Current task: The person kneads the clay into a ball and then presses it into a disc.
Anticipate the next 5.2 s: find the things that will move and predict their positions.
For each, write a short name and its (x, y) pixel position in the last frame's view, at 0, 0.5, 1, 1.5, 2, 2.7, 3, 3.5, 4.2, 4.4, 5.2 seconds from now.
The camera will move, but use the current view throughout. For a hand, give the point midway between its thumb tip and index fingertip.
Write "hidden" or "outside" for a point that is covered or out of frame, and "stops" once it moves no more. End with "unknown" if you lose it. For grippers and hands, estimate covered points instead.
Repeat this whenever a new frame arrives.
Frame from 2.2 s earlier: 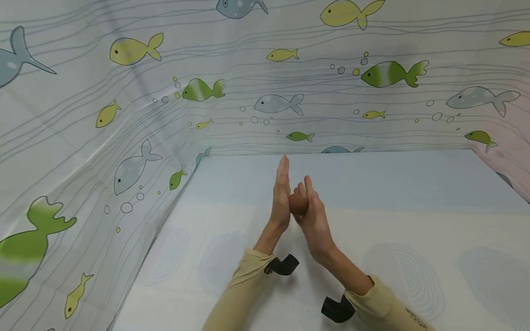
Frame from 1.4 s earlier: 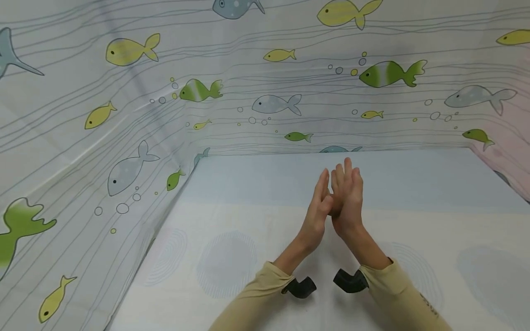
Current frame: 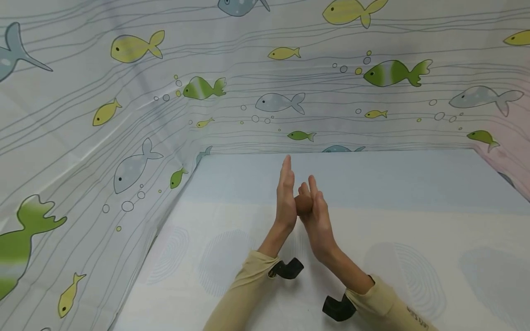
brown clay ball: (303, 205) (306, 205) (336, 208) (336, 205) (307, 206) (328, 208) (340, 205) (333, 203) (304, 204) (307, 205) (338, 204)
left hand: (285, 165) (289, 169) (326, 184) (326, 184) (292, 170) (314, 180) (330, 185) (321, 178) (287, 166) (290, 168) (328, 181)
right hand: (311, 184) (316, 180) (345, 167) (344, 169) (312, 183) (332, 172) (350, 164) (338, 169) (310, 182) (315, 180) (347, 167)

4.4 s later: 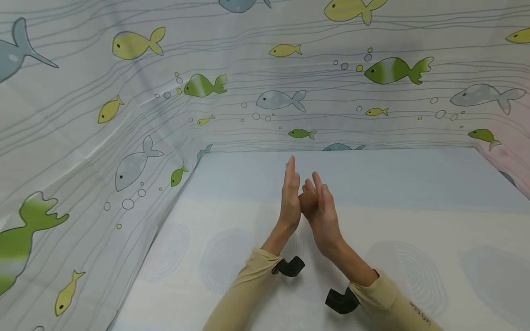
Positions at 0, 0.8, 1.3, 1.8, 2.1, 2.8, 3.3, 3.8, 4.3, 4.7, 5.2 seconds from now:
brown clay ball: (308, 202) (339, 202) (321, 203) (304, 203) (309, 203) (341, 205) (326, 203) (303, 204) (318, 205) (338, 205) (338, 202)
left hand: (291, 165) (328, 179) (310, 172) (285, 165) (295, 170) (335, 184) (319, 177) (287, 166) (306, 174) (329, 181) (327, 178)
right hand: (316, 178) (348, 165) (322, 176) (308, 185) (315, 180) (349, 166) (329, 174) (308, 185) (324, 178) (348, 167) (346, 168)

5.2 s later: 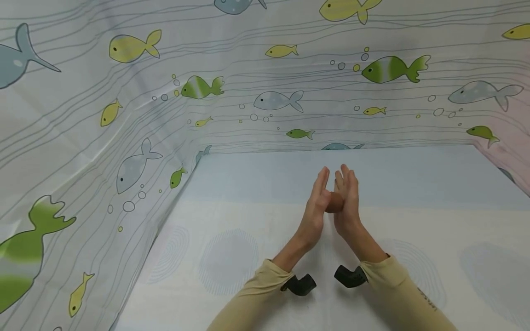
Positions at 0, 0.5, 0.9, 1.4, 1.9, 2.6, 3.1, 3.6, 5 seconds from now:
brown clay ball: (335, 202) (307, 204) (298, 204) (328, 207) (336, 203) (307, 205) (308, 205) (333, 206) (302, 205)
left hand: (322, 178) (291, 169) (278, 164) (317, 181) (323, 181) (292, 169) (295, 170) (325, 183) (285, 167)
right hand: (343, 168) (311, 182) (303, 186) (335, 171) (347, 168) (312, 180) (314, 178) (342, 168) (308, 180)

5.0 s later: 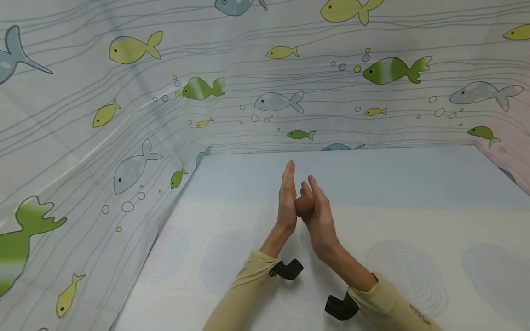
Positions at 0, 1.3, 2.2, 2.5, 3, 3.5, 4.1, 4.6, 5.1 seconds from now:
brown clay ball: (304, 206) (336, 206) (299, 207) (309, 208) (331, 208) (330, 208) (299, 208) (305, 208) (329, 209)
left hand: (287, 169) (323, 183) (279, 169) (295, 174) (320, 184) (318, 183) (281, 167) (289, 172) (315, 183)
right hand: (310, 181) (343, 170) (305, 186) (317, 178) (340, 170) (335, 173) (303, 190) (314, 183) (338, 174)

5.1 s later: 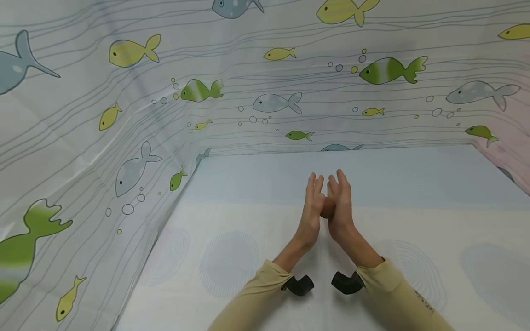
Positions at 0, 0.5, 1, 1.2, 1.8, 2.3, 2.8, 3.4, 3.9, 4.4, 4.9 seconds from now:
brown clay ball: (327, 208) (333, 205) (308, 209) (302, 208) (308, 207) (330, 208) (330, 208) (307, 208) (302, 204) (329, 208) (332, 205)
left hand: (313, 183) (316, 182) (292, 175) (283, 172) (292, 175) (317, 185) (315, 184) (291, 172) (285, 170) (318, 184) (320, 183)
right hand: (336, 173) (341, 173) (313, 184) (308, 187) (316, 181) (336, 171) (336, 174) (308, 187) (309, 183) (337, 170) (341, 170)

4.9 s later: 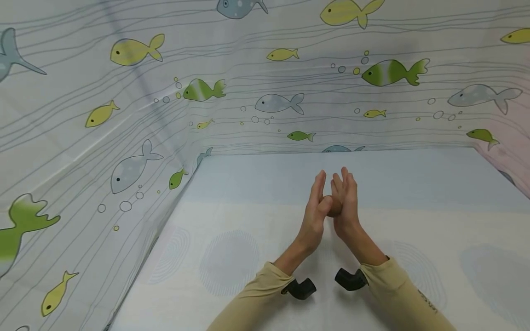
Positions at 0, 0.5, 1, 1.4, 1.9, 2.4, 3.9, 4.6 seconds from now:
brown clay ball: (334, 206) (310, 207) (303, 206) (326, 211) (338, 207) (322, 210) (338, 211) (317, 211)
left hand: (322, 184) (295, 173) (285, 171) (313, 183) (326, 187) (310, 179) (328, 192) (307, 181)
right hand: (342, 171) (313, 185) (311, 184) (332, 174) (351, 169) (326, 179) (350, 173) (320, 184)

